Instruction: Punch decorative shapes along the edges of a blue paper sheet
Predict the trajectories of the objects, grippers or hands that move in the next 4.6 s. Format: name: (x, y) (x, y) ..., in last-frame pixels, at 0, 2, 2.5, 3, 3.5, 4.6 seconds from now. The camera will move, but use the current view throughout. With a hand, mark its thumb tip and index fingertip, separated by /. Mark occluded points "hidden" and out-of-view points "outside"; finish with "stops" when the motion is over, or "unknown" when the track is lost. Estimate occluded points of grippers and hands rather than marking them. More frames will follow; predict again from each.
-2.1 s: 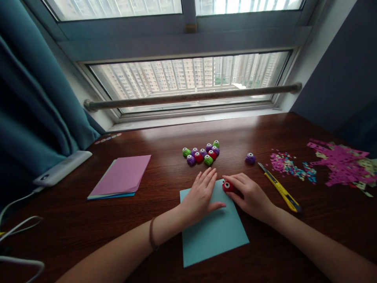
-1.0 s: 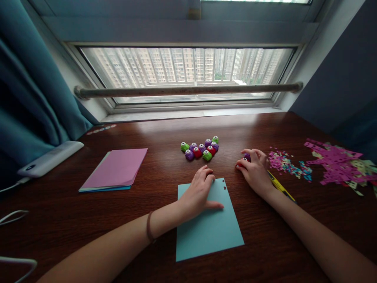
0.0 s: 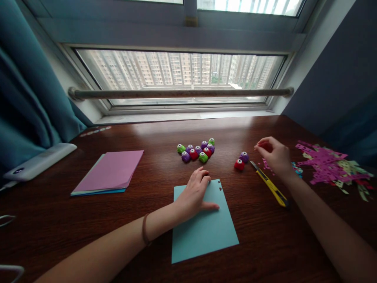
green craft punch: (203, 158) (203, 158) (203, 158) (203, 158) (203, 158) (226, 173)

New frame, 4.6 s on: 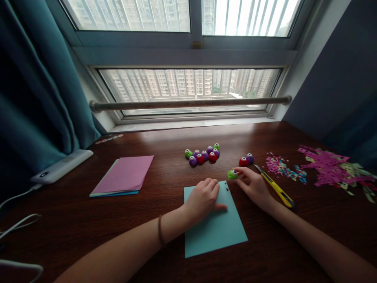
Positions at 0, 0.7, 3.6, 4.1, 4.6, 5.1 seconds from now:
green craft punch: (233, 175) (236, 178) (236, 181) (235, 185) (236, 187) (236, 188)
left hand: (230, 212)/(220, 190) (231, 211)/(221, 190) outside (230, 209)/(221, 180) (230, 210)/(220, 181) (228, 207)/(220, 181)
right hand: (236, 178)/(233, 171) (240, 182)/(236, 174) (239, 184)/(235, 177) (237, 189)/(233, 182) (239, 190)/(234, 184) (237, 191)/(234, 186)

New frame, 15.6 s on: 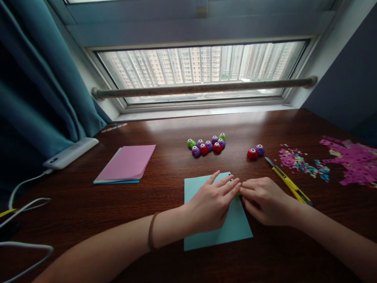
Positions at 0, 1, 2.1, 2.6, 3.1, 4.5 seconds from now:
green craft punch: (238, 193) (237, 189) (253, 163) stops
light blue paper sheet: (215, 208) (215, 208) (211, 213) (204, 210) stops
left hand: (229, 205)/(243, 188) (230, 202)/(237, 179) (224, 205)/(231, 186) (228, 202)/(222, 174) (224, 198)/(225, 182) (224, 196)/(226, 183)
right hand: (247, 200)/(244, 202) (241, 196)/(232, 177) (253, 164)/(252, 160) (238, 191)/(236, 194) (237, 192)/(231, 192) (231, 188)/(232, 190)

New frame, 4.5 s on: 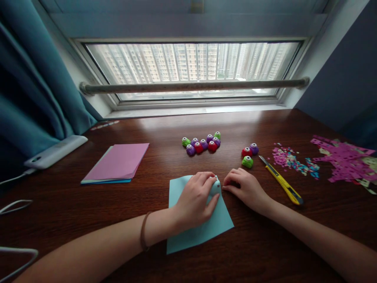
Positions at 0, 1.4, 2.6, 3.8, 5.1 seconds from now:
red craft punch: (212, 146) (212, 146) (212, 146) (217, 152) (235, 191)
left hand: (217, 195)/(220, 181) (219, 206)/(219, 176) (222, 218)/(220, 183) (221, 218)/(219, 183) unknown
right hand: (225, 186)/(226, 188) (267, 146)/(263, 144) (221, 164)/(216, 162) (219, 155)/(218, 150) (238, 196)/(235, 190)

